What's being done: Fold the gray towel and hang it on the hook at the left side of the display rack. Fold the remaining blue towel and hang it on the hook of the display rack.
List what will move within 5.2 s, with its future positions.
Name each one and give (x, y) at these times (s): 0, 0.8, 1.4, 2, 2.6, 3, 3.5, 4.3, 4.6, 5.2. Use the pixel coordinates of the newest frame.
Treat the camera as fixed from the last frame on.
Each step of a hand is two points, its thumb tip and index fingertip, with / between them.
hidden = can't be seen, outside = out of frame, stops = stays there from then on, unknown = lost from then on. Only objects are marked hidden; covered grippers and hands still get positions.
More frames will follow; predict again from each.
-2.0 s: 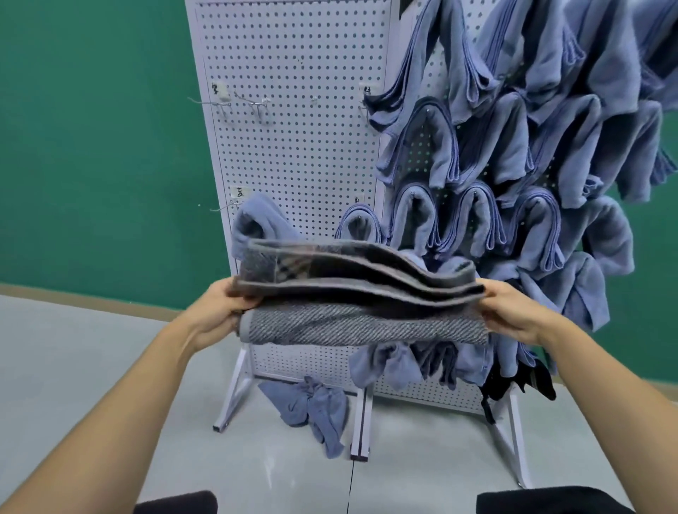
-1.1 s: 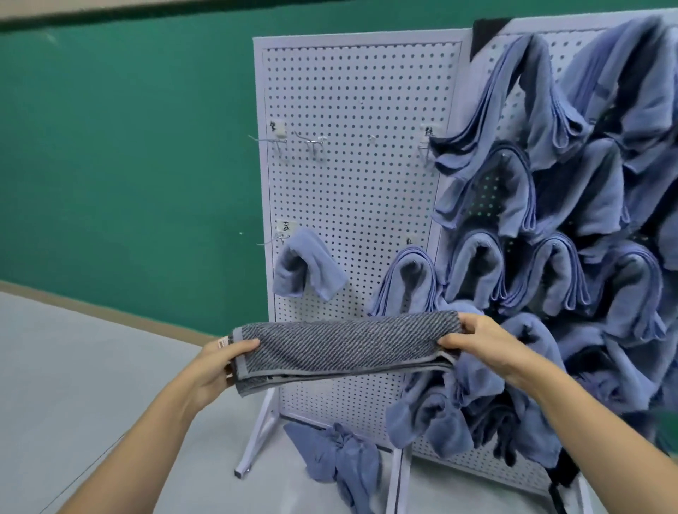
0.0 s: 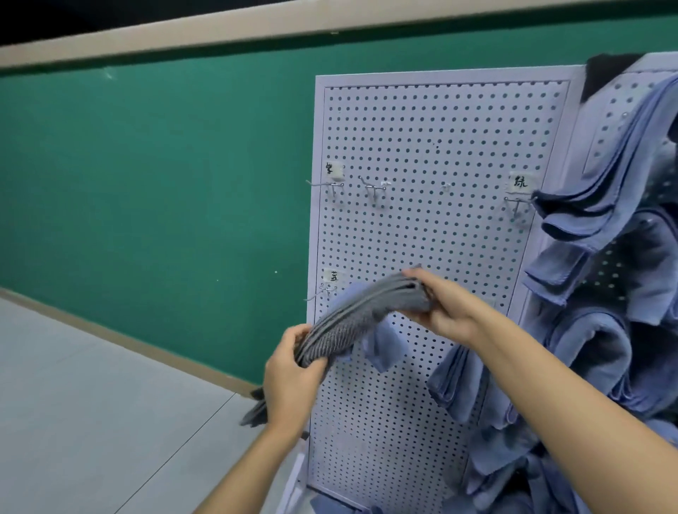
gray striped towel: (341, 323) (355, 168) (368, 181) (365, 196) stops
blue towel: (341, 508) (341, 508) (341, 508) (341, 508) (341, 508) outside outside outside outside outside
left hand: (330, 354)/(319, 329) (343, 169)/(356, 149) (342, 203)/(356, 168) (327, 284)/(326, 264) outside outside outside (364, 484)/(378, 480) outside (527, 503)/outside
right hand: (398, 274)/(393, 281) (395, 172)/(390, 159) (402, 213)/(394, 175) (391, 309)/(402, 278) outside outside outside (446, 441)/(452, 455) (523, 390)/(535, 415) outside

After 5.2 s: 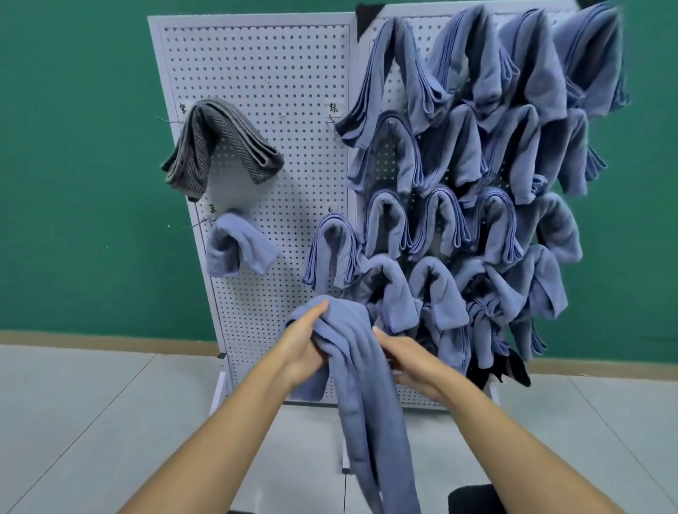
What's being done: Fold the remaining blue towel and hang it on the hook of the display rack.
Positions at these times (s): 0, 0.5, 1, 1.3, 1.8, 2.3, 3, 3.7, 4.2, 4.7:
blue towel: (360, 382) (353, 372) (362, 383) (343, 388) (368, 381) (361, 381) (360, 384) (358, 388) (355, 390) (357, 380)
left hand: (331, 303)/(343, 312) (339, 333)/(335, 347) (351, 348)/(341, 354) (309, 336)/(293, 346) (300, 345)/(298, 351) (283, 310)/(292, 312) (277, 319)/(278, 317) (286, 330)/(288, 327) (268, 353)/(274, 352) (277, 334)/(279, 336)
right hand: (368, 328)/(359, 354) (365, 316)/(357, 330) (382, 321)/(376, 333) (420, 310)/(419, 323) (439, 304)/(428, 323) (427, 325)/(418, 321) (431, 317)/(419, 313) (430, 335)/(426, 320) (435, 337)/(437, 343) (432, 322)/(430, 324)

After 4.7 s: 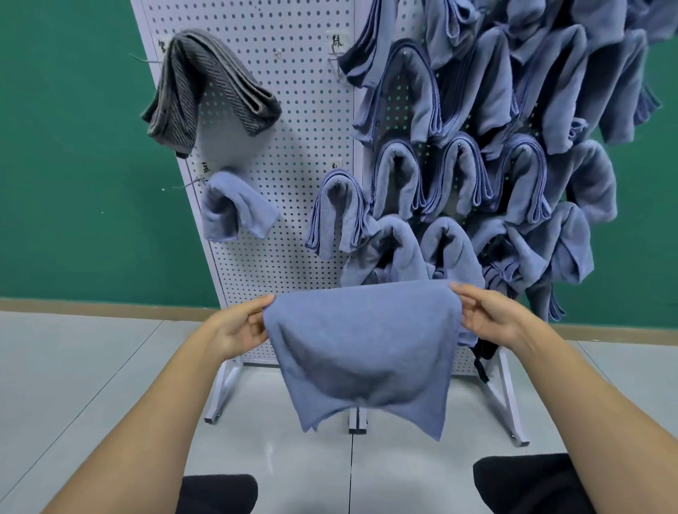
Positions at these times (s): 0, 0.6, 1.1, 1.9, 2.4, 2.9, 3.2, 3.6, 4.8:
blue towel: (366, 350) (363, 350) (359, 355) (415, 347) (394, 273) (419, 319) (397, 248) (392, 249) (369, 214)
left hand: (279, 300)/(281, 303) (353, 285)/(354, 285) (351, 286)/(356, 281) (344, 309)/(347, 310) (344, 321)/(382, 346) (337, 307)/(339, 310) (293, 248)/(306, 236) (300, 248)/(296, 266) (323, 242)/(329, 218)
right hand: (447, 287)/(445, 289) (361, 283)/(368, 287) (384, 288)/(371, 279) (392, 274)/(399, 283) (464, 173)/(467, 193) (509, 293)/(505, 299) (512, 246)/(499, 235) (492, 205)/(489, 221) (435, 178)/(432, 181)

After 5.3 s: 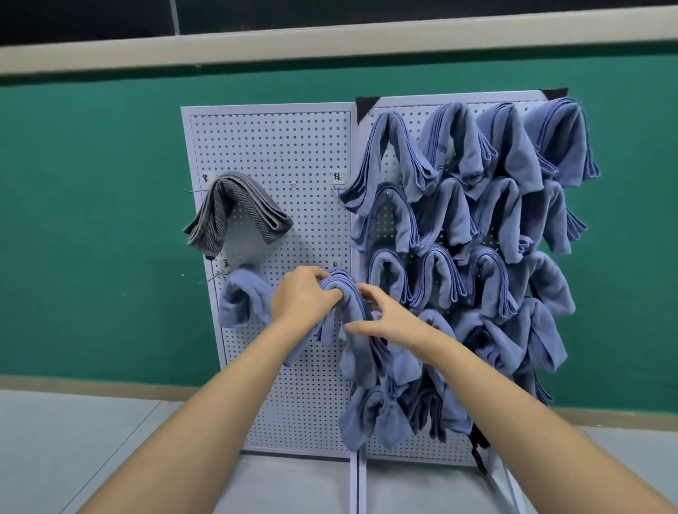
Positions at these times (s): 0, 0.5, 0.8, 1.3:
blue towel: (344, 297) (334, 241) (320, 184) (328, 170)
left hand: (334, 288)/(337, 282) (306, 245)/(315, 239) (292, 186)/(301, 183) (309, 171)/(320, 170)
right hand: (343, 326)/(350, 288) (366, 245)/(355, 236) (349, 187)/(351, 199) (352, 178)/(350, 172)

